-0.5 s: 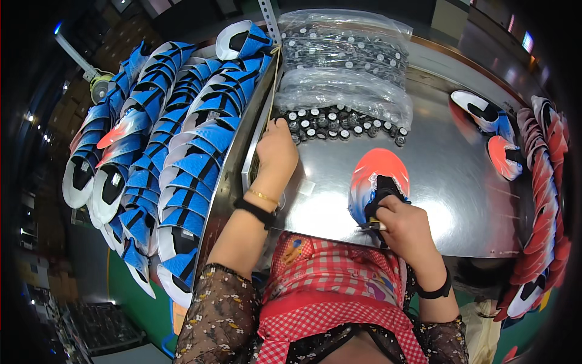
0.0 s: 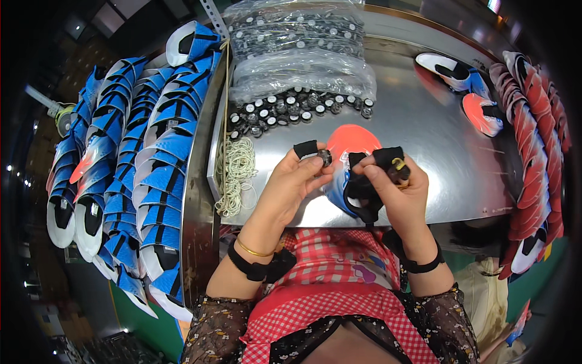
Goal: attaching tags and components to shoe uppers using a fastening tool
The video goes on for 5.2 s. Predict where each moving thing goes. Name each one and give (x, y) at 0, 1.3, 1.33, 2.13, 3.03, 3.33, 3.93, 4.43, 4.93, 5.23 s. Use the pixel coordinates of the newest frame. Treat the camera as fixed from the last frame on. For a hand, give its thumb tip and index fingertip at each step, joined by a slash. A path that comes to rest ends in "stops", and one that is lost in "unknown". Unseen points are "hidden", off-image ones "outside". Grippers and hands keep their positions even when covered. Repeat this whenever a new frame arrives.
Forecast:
orange and blue shoe upper: (353, 169) (360, 171) (360, 169) (363, 175) (365, 176) (366, 175) (361, 189) (363, 190) stops
small round black lacing dial: (325, 157) (361, 176) (361, 176) (365, 166) (356, 169) (357, 170) (361, 174) (363, 174) (364, 176) (368, 180)
yellow and black thread snips: (398, 170) (378, 199) (378, 196) (384, 193) (442, 177) (399, 197) (403, 198) (396, 202) (391, 206) (386, 205)
left hand: (318, 159)/(320, 146) (353, 174)/(357, 159) (356, 175)/(361, 161) (361, 170)/(363, 155) (359, 175)/(344, 156) (365, 180)/(354, 167) (359, 177)/(361, 155) (362, 176)/(365, 157) (362, 176)/(366, 158) (364, 181)/(367, 162)
right hand: (366, 169)/(366, 160) (369, 191)/(382, 193) (369, 191)/(382, 192) (372, 193)/(377, 188) (413, 171)/(414, 165) (393, 192)/(395, 184) (383, 189)/(391, 187) (382, 190)/(394, 194) (380, 198)/(394, 198) (379, 204)/(392, 198)

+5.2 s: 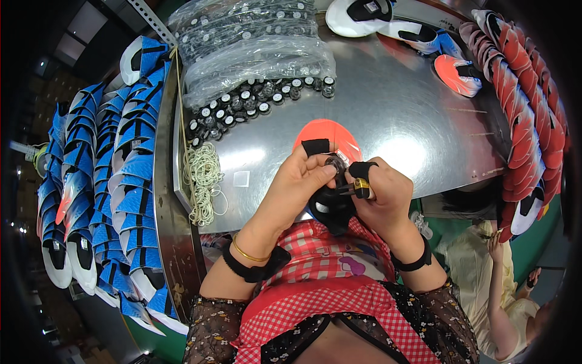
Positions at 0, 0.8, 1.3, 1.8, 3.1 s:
orange and blue shoe upper: (331, 180) (333, 174) (332, 176) (331, 174) (336, 163)
small round black lacing dial: (334, 165) (329, 159) (324, 154) (325, 156) hidden
yellow and black thread snips: (359, 188) (374, 176) (361, 177) (359, 172) (389, 167)
left hand: (329, 167)/(331, 145) (328, 162)/(327, 140) (320, 156)/(319, 135) (319, 157)/(314, 134) (354, 152)/(351, 152)
right hand: (352, 188)/(365, 180) (343, 165)/(359, 163) (343, 162)/(358, 162) (338, 166)/(351, 162) (371, 150)/(384, 138)

